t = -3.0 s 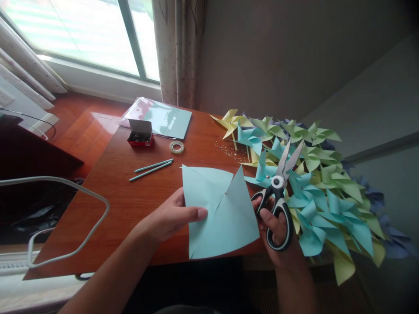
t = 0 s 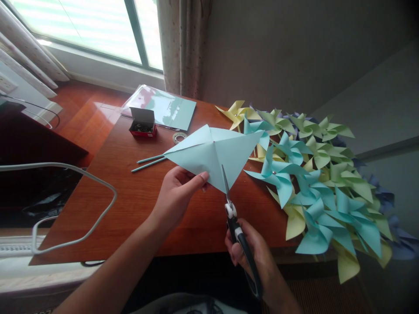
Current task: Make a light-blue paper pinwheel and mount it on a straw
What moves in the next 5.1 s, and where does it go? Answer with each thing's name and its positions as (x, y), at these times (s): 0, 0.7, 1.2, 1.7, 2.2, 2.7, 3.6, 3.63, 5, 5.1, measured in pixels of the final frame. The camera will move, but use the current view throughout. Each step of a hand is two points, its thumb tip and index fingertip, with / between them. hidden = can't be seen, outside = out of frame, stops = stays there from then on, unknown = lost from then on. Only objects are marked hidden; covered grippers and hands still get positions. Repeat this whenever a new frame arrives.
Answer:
black-and-white scissors: (233, 218) (232, 218) (232, 218) (232, 217) (232, 217) (232, 211) (230, 208) stops
left hand: (211, 174)/(206, 177) (211, 174)/(206, 177) (210, 174)/(206, 177) (210, 173)/(205, 177) (210, 174)/(206, 177) (213, 177)/(208, 182) (214, 179)/(210, 183) stops
right hand: (231, 241)/(229, 239) (229, 240)/(229, 242) (228, 239)/(230, 243) (228, 238)/(230, 243) (232, 241)/(231, 245) (233, 234)/(227, 237) (227, 229)/(226, 234) stops

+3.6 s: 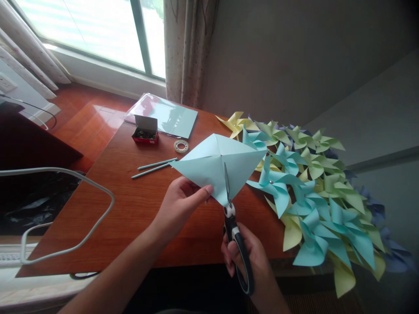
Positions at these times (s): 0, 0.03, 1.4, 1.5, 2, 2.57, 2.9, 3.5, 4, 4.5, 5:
light-blue paper square with diagonal slits: (219, 162) (219, 162) (220, 163) (220, 162) (220, 163) (220, 164) (220, 164) (204, 167) (206, 164) stops
black-and-white scissors: (230, 217) (231, 217) (232, 216) (233, 216) (233, 215) (233, 215) (233, 215) (237, 232) (243, 204) (239, 186) (239, 182)
left hand: (215, 188)/(211, 191) (215, 188)/(211, 191) (216, 188)/(212, 193) (216, 188)/(212, 193) (216, 189)/(213, 193) (217, 190)/(214, 194) (217, 189)/(213, 194) (205, 180)/(202, 182) (206, 178)/(201, 180) (206, 179)/(202, 179) (208, 181)/(204, 182)
right hand: (227, 239)/(225, 244) (227, 239)/(225, 244) (228, 237)/(228, 243) (227, 237)/(228, 244) (229, 239)/(227, 244) (227, 235)/(226, 242) (229, 235)/(226, 243) (233, 261)/(238, 260) (250, 222)/(251, 216) (245, 200)/(249, 195) (246, 197)/(245, 191)

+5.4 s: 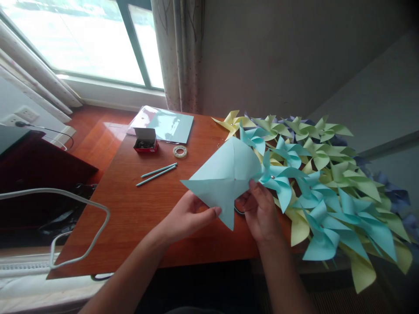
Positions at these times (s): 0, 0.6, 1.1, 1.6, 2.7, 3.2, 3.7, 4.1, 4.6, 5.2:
light-blue paper square with diagonal slits: (229, 177) (222, 185) (221, 189) (216, 192) (215, 189) (207, 195) stops
left hand: (224, 208)/(226, 197) (204, 195)/(201, 189) (197, 199)/(199, 183) (188, 177)/(190, 170) (211, 163)/(216, 158) (219, 169)/(219, 171) (220, 169)/(221, 171) (220, 164)/(220, 170) (220, 167)/(219, 171) (221, 168)/(221, 171)
right hand: (250, 180)/(245, 181) (240, 188)/(239, 185) (239, 191)/(239, 189) (236, 192)/(236, 192) (222, 160)/(222, 161) (222, 163)/(221, 162) (223, 166)/(218, 167) (222, 167)/(216, 168) (224, 162)/(221, 164) (220, 167)/(221, 167)

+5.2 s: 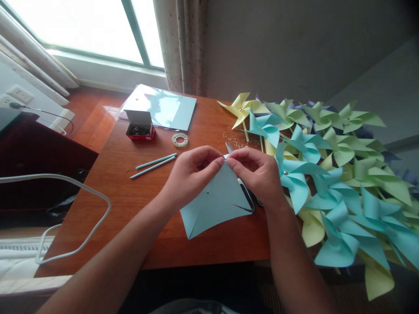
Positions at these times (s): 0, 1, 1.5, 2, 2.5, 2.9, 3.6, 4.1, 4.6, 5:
light-blue paper square with diagonal slits: (209, 197) (210, 197) (211, 197) (212, 198) (213, 193) (212, 192) (207, 190) (209, 187) (213, 188) (214, 190)
left hand: (228, 162)/(227, 166) (225, 162)/(224, 165) (225, 164)/(225, 166) (223, 163)/(222, 166) (222, 162)/(221, 163) (220, 161)/(220, 163) (215, 158)/(216, 159) (219, 156)/(218, 158) (223, 159)/(223, 161) (225, 159)/(223, 162)
right hand: (227, 161)/(227, 161) (226, 162)/(226, 162) (226, 162)/(226, 163) (226, 162)/(225, 164) (225, 160)/(225, 161) (223, 160)/(224, 161) (222, 162)/(215, 157) (225, 161)/(217, 156) (228, 158)/(222, 161) (229, 158)/(223, 161)

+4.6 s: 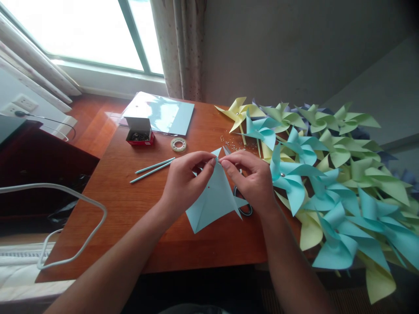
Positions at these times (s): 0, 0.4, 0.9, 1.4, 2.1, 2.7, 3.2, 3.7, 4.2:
light-blue paper square with diagonal slits: (210, 192) (211, 193) (211, 195) (212, 193) (210, 199) (211, 200) (211, 203) stops
black-and-white scissors: (239, 188) (239, 188) (239, 188) (239, 188) (240, 177) (254, 173) (246, 187) (247, 189) (254, 180)
left hand: (219, 163)/(219, 165) (221, 163)/(220, 165) (221, 166)/(222, 169) (226, 168)/(223, 169) (223, 168)/(221, 173) (225, 169)/(223, 173) (226, 173)/(228, 175) (224, 175)/(228, 180) (229, 173)/(226, 178)
right hand: (224, 162)/(219, 165) (225, 162)/(220, 165) (225, 164)/(224, 165) (224, 163)/(224, 165) (244, 196)/(248, 185) (250, 201)/(254, 178) (249, 211)/(249, 183) (254, 212)/(251, 184) (253, 205)/(254, 180)

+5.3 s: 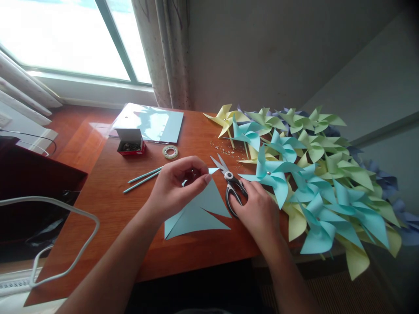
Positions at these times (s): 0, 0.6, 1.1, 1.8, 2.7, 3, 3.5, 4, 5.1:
light-blue paper square with diagonal slits: (196, 206) (197, 205) (199, 204) (201, 208) (207, 204) (218, 188) (218, 194) (207, 197) (198, 204)
black-and-white scissors: (230, 180) (231, 182) (232, 181) (225, 172) stops
left hand: (214, 177)/(208, 179) (217, 176)/(209, 176) (217, 175)/(210, 178) (216, 177)/(214, 177) (200, 158)/(199, 166) (201, 158)/(200, 163) (205, 160)/(201, 160) (204, 162)/(197, 162) (213, 174)/(213, 177)
right hand: (234, 193)/(238, 180) (235, 195)/(238, 183) (241, 189)/(239, 181) (220, 185)/(219, 185) (233, 185)/(231, 184) (251, 181)/(251, 178) (249, 190)/(248, 189) (237, 205)/(237, 199) (217, 167)/(213, 168)

